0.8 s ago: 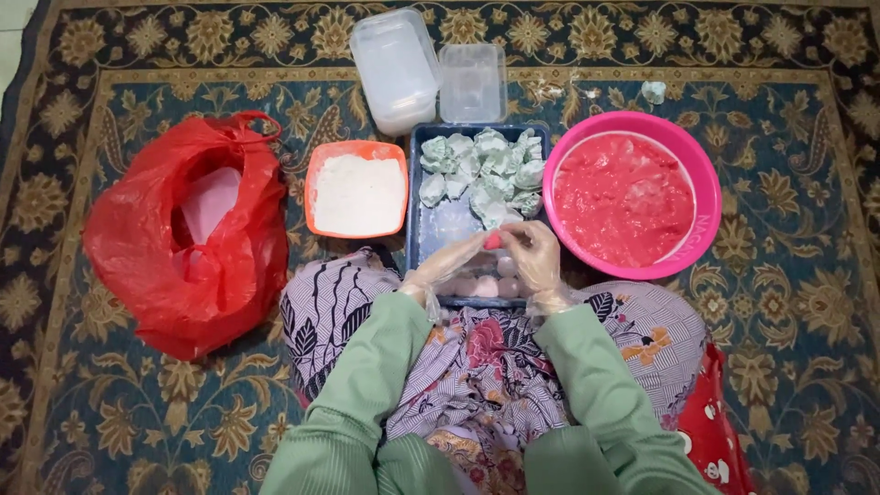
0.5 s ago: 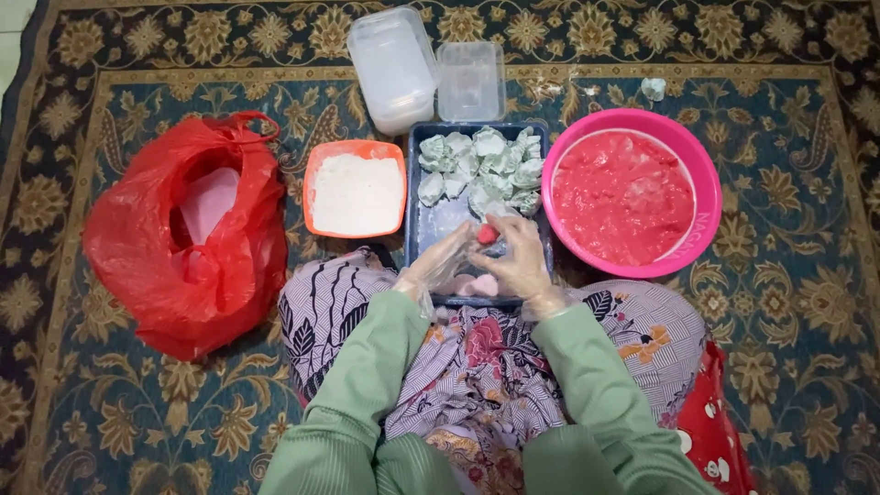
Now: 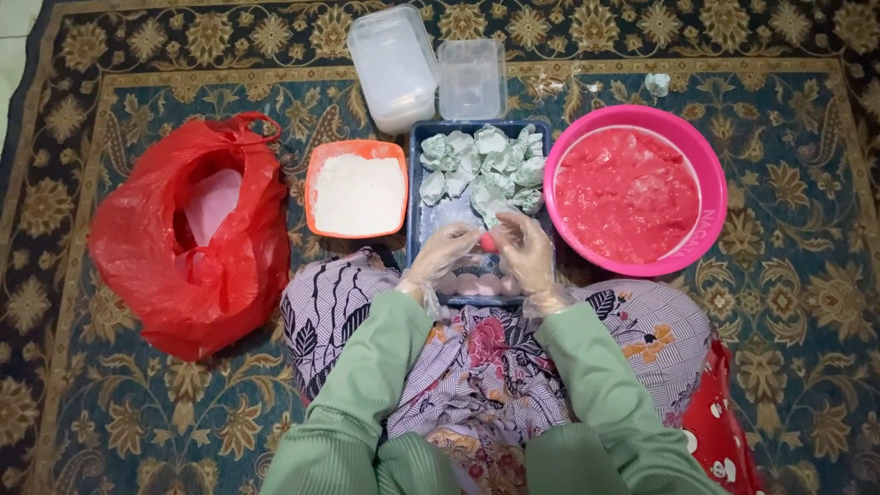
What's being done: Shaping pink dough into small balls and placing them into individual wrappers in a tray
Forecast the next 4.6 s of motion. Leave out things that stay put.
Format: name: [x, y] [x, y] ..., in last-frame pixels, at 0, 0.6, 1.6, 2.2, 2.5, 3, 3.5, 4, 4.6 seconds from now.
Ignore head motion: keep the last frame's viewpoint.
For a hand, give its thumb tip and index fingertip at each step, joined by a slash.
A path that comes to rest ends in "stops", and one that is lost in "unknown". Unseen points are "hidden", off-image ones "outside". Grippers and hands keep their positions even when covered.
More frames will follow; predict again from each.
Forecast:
small pink dough ball: [488, 242] [482, 244] [487, 241] [483, 247] [481, 242] [486, 238] [492, 234] [508, 232] [480, 237]
left hand: [482, 230]/[482, 236] [489, 229]/[473, 214] [488, 228]/[492, 228] [482, 234]/[491, 240] [479, 227]/[491, 234] [482, 229]/[485, 227] [459, 212]/[486, 218] [471, 218]/[489, 211] [462, 215]/[484, 229]
right hand: [491, 233]/[496, 214] [477, 254]/[482, 232] [490, 236]/[487, 232] [488, 239]/[487, 244] [483, 242]/[487, 238] [479, 244]/[486, 227] [507, 235]/[500, 223] [517, 222]/[515, 213] [508, 227]/[498, 201]

